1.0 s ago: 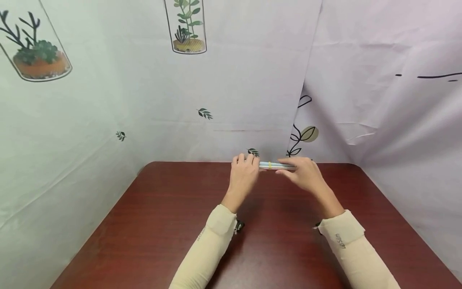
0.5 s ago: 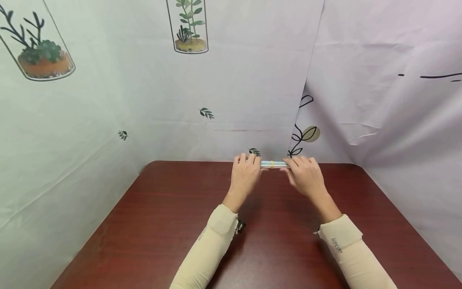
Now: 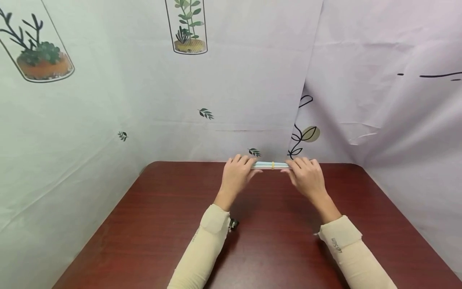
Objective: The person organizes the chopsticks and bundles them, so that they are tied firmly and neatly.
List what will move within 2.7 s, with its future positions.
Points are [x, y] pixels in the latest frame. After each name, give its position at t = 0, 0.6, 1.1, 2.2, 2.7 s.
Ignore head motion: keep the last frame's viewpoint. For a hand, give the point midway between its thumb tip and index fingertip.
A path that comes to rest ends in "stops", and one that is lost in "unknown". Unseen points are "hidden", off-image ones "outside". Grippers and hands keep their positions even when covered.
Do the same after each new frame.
bundle of pastel chopsticks with yellow band: [272, 165] [270, 170] [268, 170] [262, 171] [262, 177]
left hand: [257, 167] [252, 172] [249, 172] [240, 171] [240, 176]
right hand: [283, 166] [282, 173] [286, 174] [281, 174] [281, 179]

